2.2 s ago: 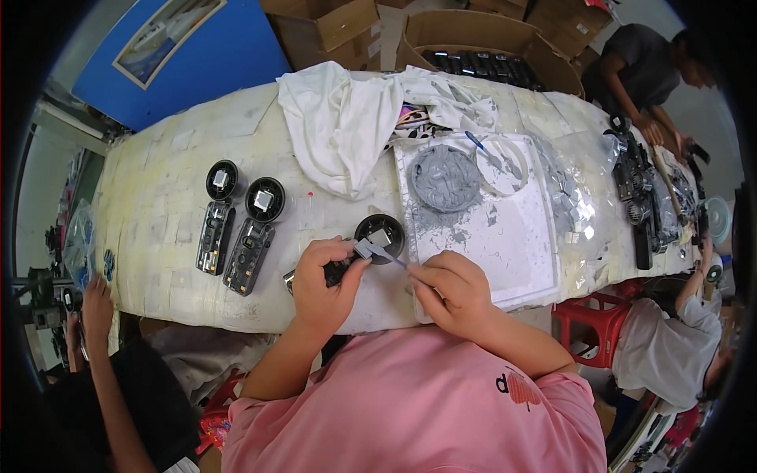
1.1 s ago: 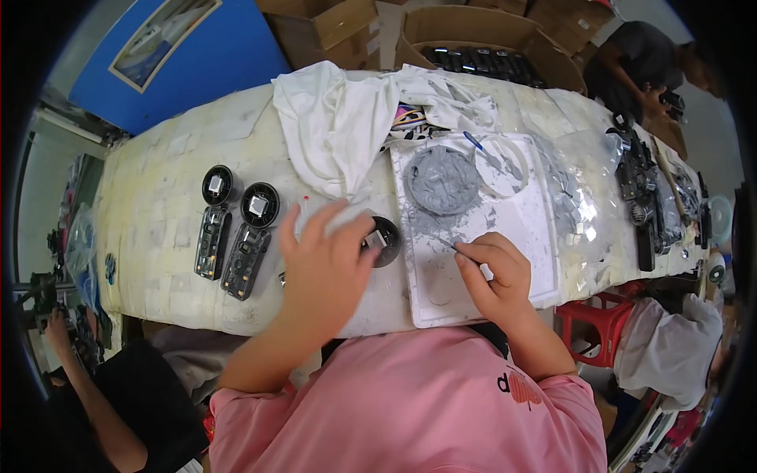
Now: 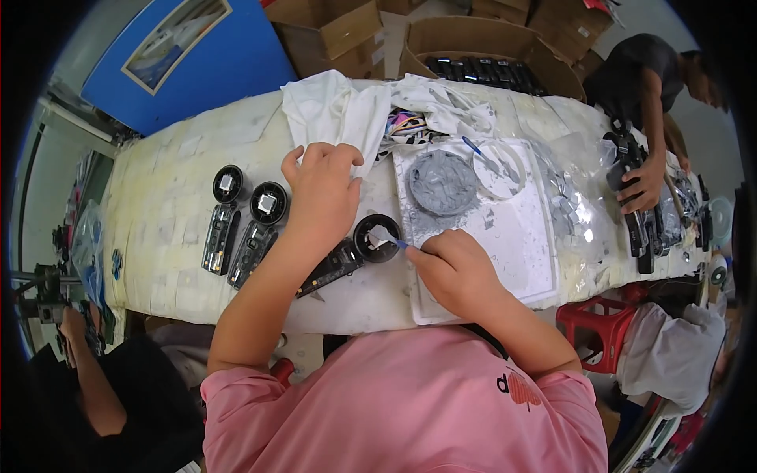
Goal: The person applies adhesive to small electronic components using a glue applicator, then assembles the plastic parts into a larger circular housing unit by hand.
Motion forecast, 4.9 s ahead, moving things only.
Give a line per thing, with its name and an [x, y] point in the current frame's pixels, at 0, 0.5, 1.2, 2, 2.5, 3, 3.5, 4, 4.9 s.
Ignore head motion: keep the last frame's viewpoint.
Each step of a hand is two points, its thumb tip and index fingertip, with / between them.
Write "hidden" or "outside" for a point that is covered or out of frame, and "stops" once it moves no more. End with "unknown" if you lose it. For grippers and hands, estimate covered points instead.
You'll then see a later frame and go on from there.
blue-handled glue spatula: [402, 245] [421, 251] [441, 246] [438, 245] [446, 245] [461, 243] [477, 210] [484, 213] [484, 213]
black handheld fan housing: [347, 257] [347, 257] [364, 250] [363, 250] [361, 252] [315, 263] [240, 219] [241, 226] [245, 242]
black handheld fan housing: [258, 236] [258, 236] [258, 236] [258, 236] [258, 236] [258, 236] [225, 196] [229, 200] [226, 210]
black handheld fan housing: [222, 220] [222, 220] [222, 220] [222, 220] [222, 220] [222, 220] [206, 198] [200, 203] [200, 203]
black handheld fan housing: hidden hidden hidden hidden hidden hidden hidden [630, 211] [415, 327]
small square silver plate: [378, 235] [385, 240] [380, 241] [379, 241] [379, 239] [333, 241] [248, 200] [251, 204] [252, 205]
left hand: [355, 182]/[358, 165] [371, 253]/[369, 243] [382, 250]/[377, 227] [383, 248]/[378, 230] [388, 273]/[365, 225] [334, 267]/[303, 231] [262, 225]/[210, 204] [243, 226]/[200, 207] [290, 299]/[392, 215]
right hand: [421, 269]/[414, 255] [438, 269]/[434, 258] [454, 263]/[453, 253] [452, 262]/[452, 252] [457, 262]/[456, 252] [472, 256]/[472, 248] [482, 230]/[484, 217] [615, 201]/[623, 196] [458, 325]/[395, 341]

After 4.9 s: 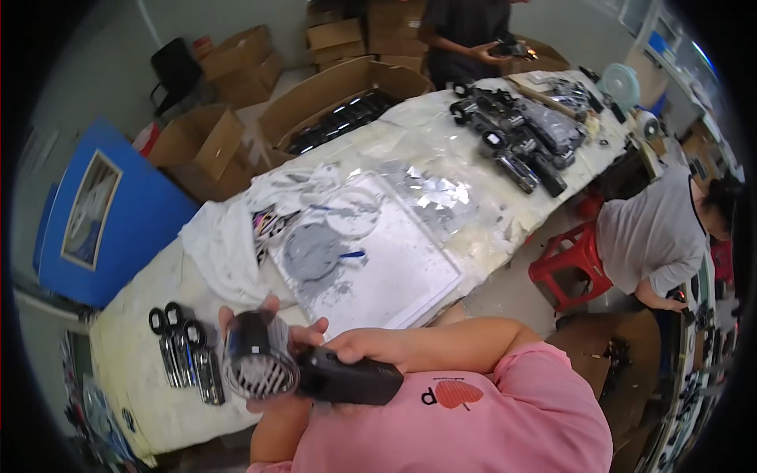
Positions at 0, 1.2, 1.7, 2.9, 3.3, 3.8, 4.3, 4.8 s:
black handheld fan housing: [310, 369] [256, 324] [265, 341] [277, 343] stops
left hand: [214, 378]/[241, 304] [272, 332]/[248, 309] [291, 341]/[262, 325] [301, 348]/[280, 330] [291, 344]/[282, 330] [291, 343]/[278, 335] [285, 337]/[278, 329] [286, 343]/[277, 334]
right hand: [343, 354]/[313, 386] [371, 277]/[372, 268] [431, 236]/[430, 233] [430, 180]/[432, 178] [391, 211]/[380, 205] [312, 324]/[296, 319] [369, 264]/[360, 251] [355, 272]/[356, 270]

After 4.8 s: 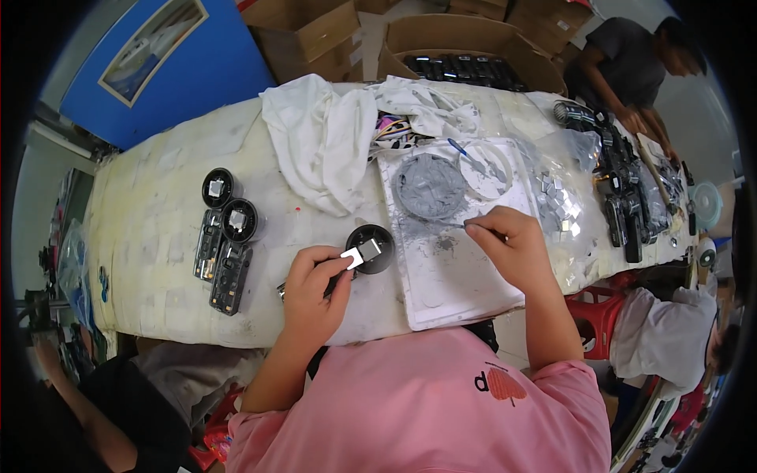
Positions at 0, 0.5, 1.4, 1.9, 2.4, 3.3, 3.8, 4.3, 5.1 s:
blue-handled glue spatula: [461, 226] [382, 270] [420, 252] [419, 254] [461, 216] stops
black handheld fan housing: [339, 268] [339, 268] [339, 268] [344, 267] [254, 256] [232, 247] [244, 251] stops
black handheld fan housing with orange lights: [582, 119] [582, 119] [582, 119] [582, 119] [582, 119] [599, 129] [372, 273] [348, 273] [343, 275]
small square silver plate: [351, 258] [360, 256] [371, 243] [370, 246] [260, 229] [237, 216] [249, 213] stops
left hand: [348, 274]/[345, 261] [356, 270]/[329, 268] [364, 275]/[369, 245] [358, 283]/[339, 243] [266, 268]/[232, 245] [242, 247]/[198, 232] [312, 298]/[299, 185] [377, 288]/[368, 236] [365, 290]/[352, 263]
right hand: [469, 235]/[469, 232] [409, 289]/[395, 273] [438, 269]/[434, 252] [441, 265]/[430, 253] [564, 179]/[566, 164] [593, 152]/[604, 136] [443, 279]/[427, 261] [543, 189]/[545, 180] [542, 184]/[546, 181]

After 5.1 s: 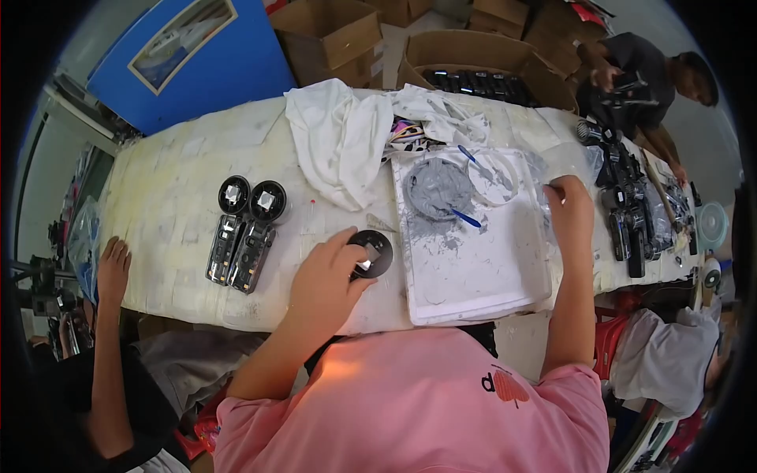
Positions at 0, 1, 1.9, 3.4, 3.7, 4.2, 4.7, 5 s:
blue-handled glue spatula: [464, 218] [464, 218] [458, 213] [423, 243] [394, 258] [457, 199] [477, 210] [477, 210]
black handheld fan housing with orange lights: [349, 267] [342, 267] [342, 267] [342, 267] [345, 266] [315, 261] [248, 245] [246, 246]
small square silver plate: hidden [362, 262] [357, 254] [368, 246] [370, 249] [337, 238] [254, 221] [252, 218]
left hand: [368, 284]/[358, 256] [359, 277]/[356, 269] [354, 270]/[353, 255] [366, 270]/[374, 248] [360, 284]/[348, 249] [329, 270]/[308, 246] [257, 250]/[225, 231] [258, 243]/[226, 222]
right hand: [544, 193]/[548, 191] [381, 268]/[376, 254] [469, 223]/[467, 213] [436, 258]/[432, 241] [415, 278]/[406, 260] [465, 224]/[463, 202] [555, 135]/[565, 131] [545, 129]/[561, 125]

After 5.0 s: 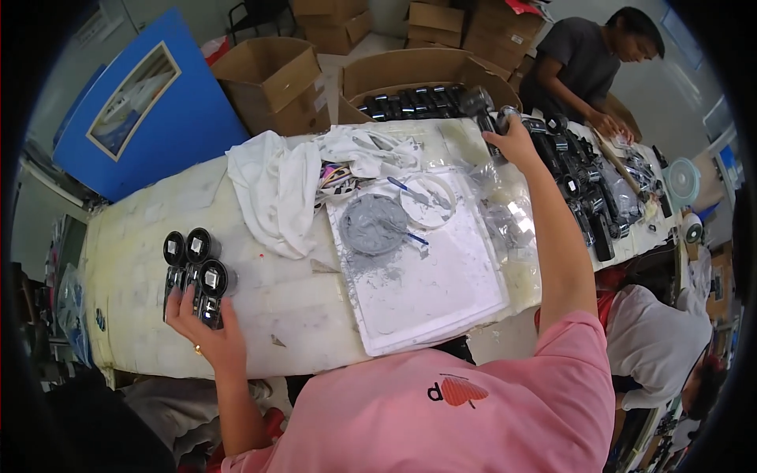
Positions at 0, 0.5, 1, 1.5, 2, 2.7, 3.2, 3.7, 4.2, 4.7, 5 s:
blue-handled glue spatula: [414, 238] [414, 238] [414, 238] [414, 238] [414, 238] [407, 243] [395, 280] [370, 287] [408, 264] [342, 303] [391, 231]
black handheld fan housing: [487, 122] [345, 277] [297, 314] [295, 316] [295, 316] [295, 316] [295, 316] [295, 316] [295, 316] [302, 318] [286, 314]
small square silver plate: hidden hidden hidden [302, 306] [312, 302] [302, 308] [308, 306] [308, 301] [314, 298] [320, 296] [298, 290]
left hand: [220, 299]/[188, 284] [350, 309]/[276, 220] [320, 322]/[312, 303] [303, 318]/[295, 312] [314, 310]/[306, 296] [303, 319]/[297, 303] [305, 322]/[293, 314] [311, 314]/[294, 306] [323, 314]/[321, 296] [317, 333]/[290, 304] [298, 324]/[270, 298]
right hand: [483, 137]/[500, 128] [405, 289]/[412, 266] [487, 196]/[492, 192] [325, 295]/[317, 287] [336, 306]/[325, 293] [418, 253]/[418, 250] [402, 288]/[400, 283] [382, 301]/[374, 290] [412, 275]/[409, 264] [365, 318]/[355, 311] [400, 252]/[400, 240]

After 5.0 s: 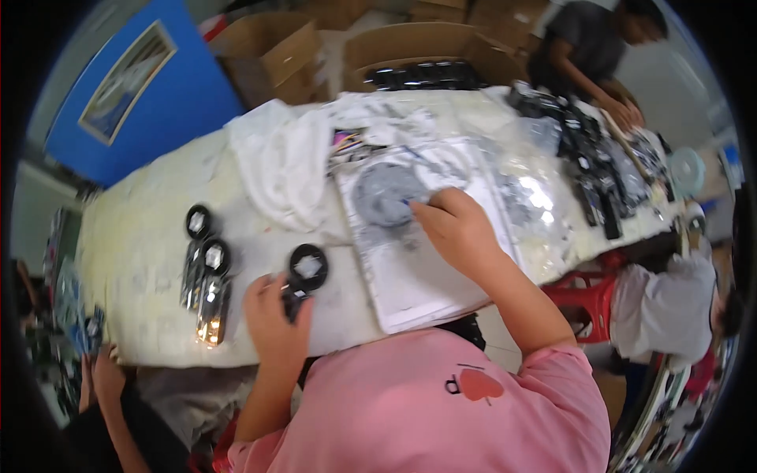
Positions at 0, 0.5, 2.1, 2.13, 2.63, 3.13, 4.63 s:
blue-handled glue spatula: [407, 202] [424, 206] [424, 206] [424, 206] [424, 206] hidden [400, 253]
black handheld fan housing: [195, 257] [177, 247] [158, 240] stops
black handheld fan housing with orange lights: [214, 292] [192, 282] [172, 287] stops
black handheld fan housing: [296, 292] [220, 276] [195, 276] stops
black handheld fan housing: [531, 104] [536, 107] [299, 302] stops
small square silver plate: [196, 221] [180, 215] [166, 217] stops
small square silver plate: [214, 255] [189, 253] [165, 255] stops
small square silver plate: [307, 266] [218, 248] [189, 241] stops
small square silver plate: hidden hidden [311, 289] [310, 289] [314, 294] [328, 284] hidden
left hand: [308, 303]/[278, 276] [227, 281]/[173, 264] [313, 303]/[308, 287] [313, 304]/[308, 289] [318, 306]/[303, 298] [323, 294]/[325, 275] [328, 291]/[327, 278]
right hand: [418, 224]/[417, 211] [527, 114]/[537, 107] [470, 182]/[471, 174] [443, 208]/[442, 197] [331, 285]/[327, 281] [382, 258]/[370, 235] [410, 265]/[401, 253]

